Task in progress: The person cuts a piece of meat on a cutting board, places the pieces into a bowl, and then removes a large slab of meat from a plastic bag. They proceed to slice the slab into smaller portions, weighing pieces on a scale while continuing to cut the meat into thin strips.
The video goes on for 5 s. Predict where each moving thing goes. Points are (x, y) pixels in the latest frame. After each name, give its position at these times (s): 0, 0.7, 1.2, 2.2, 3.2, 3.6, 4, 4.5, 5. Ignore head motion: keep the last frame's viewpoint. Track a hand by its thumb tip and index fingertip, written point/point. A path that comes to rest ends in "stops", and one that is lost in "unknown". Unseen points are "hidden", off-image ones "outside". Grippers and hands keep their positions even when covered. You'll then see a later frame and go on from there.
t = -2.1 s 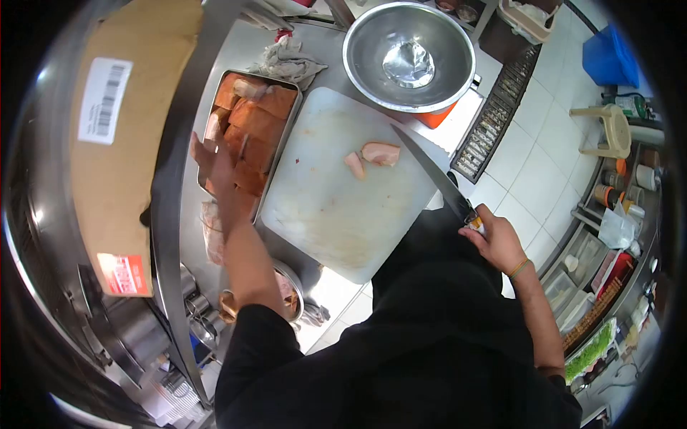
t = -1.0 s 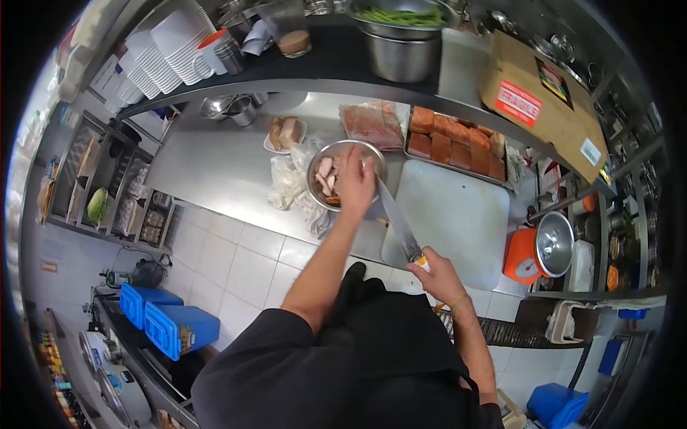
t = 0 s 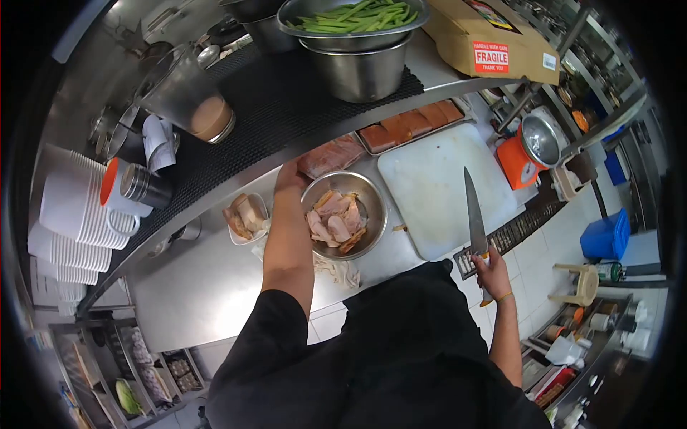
large knife with yellow and white handle: (477, 227) (479, 224) (491, 222) (513, 223) (495, 202) (494, 201) (486, 193) (467, 183) (482, 196)
large meat slab in plastic bag: (330, 157) (330, 156) (305, 155) (462, 195) (469, 193) stops
left hand: (304, 149)/(303, 147) (302, 144)/(307, 142) (266, 149)/(273, 142) (453, 180)/(444, 170) (461, 200)/(451, 166) (461, 200)/(449, 163) (463, 212)/(446, 163) (467, 220)/(452, 172) (472, 220)/(455, 175)
right hand: (472, 258)/(480, 258) (476, 251)/(485, 253) (488, 245)/(495, 250) (520, 246)/(524, 245) (510, 228)/(514, 221) (508, 228)/(514, 223) (503, 216)/(506, 210) (486, 208)/(490, 200) (498, 222)/(503, 214)

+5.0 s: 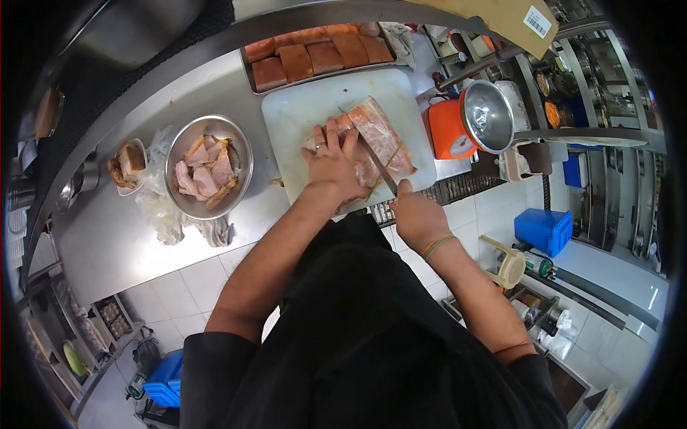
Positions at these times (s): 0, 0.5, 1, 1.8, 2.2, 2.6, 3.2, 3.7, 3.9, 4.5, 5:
large knife with yellow and white handle: (379, 165) (371, 152) (390, 169) (385, 153) (389, 158) (374, 151) (403, 166) (398, 177) (391, 178) (393, 181) (388, 175)
right hand: (392, 204)/(404, 194) (381, 194)/(394, 189) (414, 204)/(416, 187) (405, 183)/(413, 165) (405, 191)/(417, 171) (394, 198)/(404, 180) (424, 200)/(440, 187) (420, 220)/(428, 199) (406, 213)/(415, 201) (409, 221)/(421, 212) (403, 215)/(415, 210)

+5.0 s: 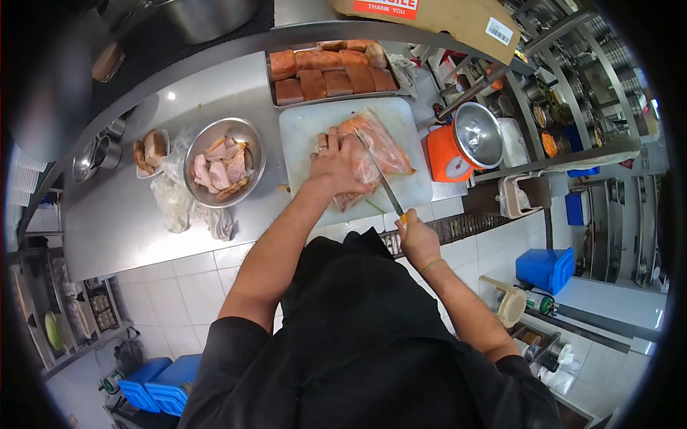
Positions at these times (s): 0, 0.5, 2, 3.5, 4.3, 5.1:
large knife with yellow and white handle: (385, 186) (385, 173) (371, 151) (383, 176) (380, 175) (370, 156)
left hand: (364, 191)/(347, 136) (362, 190)/(347, 138) (368, 186)/(350, 134) (407, 143)/(417, 121) stops
right hand: (397, 223)/(409, 220) (397, 200)/(407, 195) (393, 188)/(396, 182) (396, 195)/(396, 189) (395, 192)/(396, 186) (389, 194)/(391, 190)

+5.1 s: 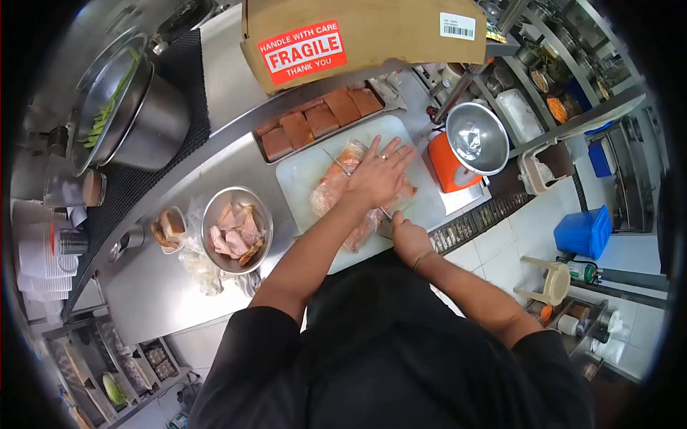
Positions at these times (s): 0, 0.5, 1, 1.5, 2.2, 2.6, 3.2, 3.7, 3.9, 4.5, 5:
large knife with yellow and white handle: (369, 194) (366, 191) (367, 202) (373, 208) (380, 219) (383, 211) (388, 225) (412, 222) (407, 228) (389, 223) (358, 195)
large meat slab in plastic bag: (359, 193) (358, 195) (357, 205) (348, 205) (347, 205) (338, 203) (343, 201) (338, 198) (343, 198) (341, 201) (312, 205)
left hand: (401, 173)/(412, 146) (403, 176)/(410, 151) (362, 238)/(333, 184) (365, 242)/(344, 187) (367, 240)/(346, 186) (364, 237)/(342, 183) (364, 236)/(346, 184) (363, 233)/(343, 181) (365, 230)/(343, 179) (365, 231)/(342, 179) (367, 224)/(339, 168)
right hand: (398, 226)/(400, 220) (397, 227)/(398, 221) (383, 243)/(396, 233) (386, 235)/(400, 221) (396, 249)/(418, 236) (394, 237)/(410, 219) (408, 258)/(433, 247) (427, 259)/(438, 243) (422, 261)/(439, 246) (416, 237)/(431, 224) (373, 193)/(396, 178)

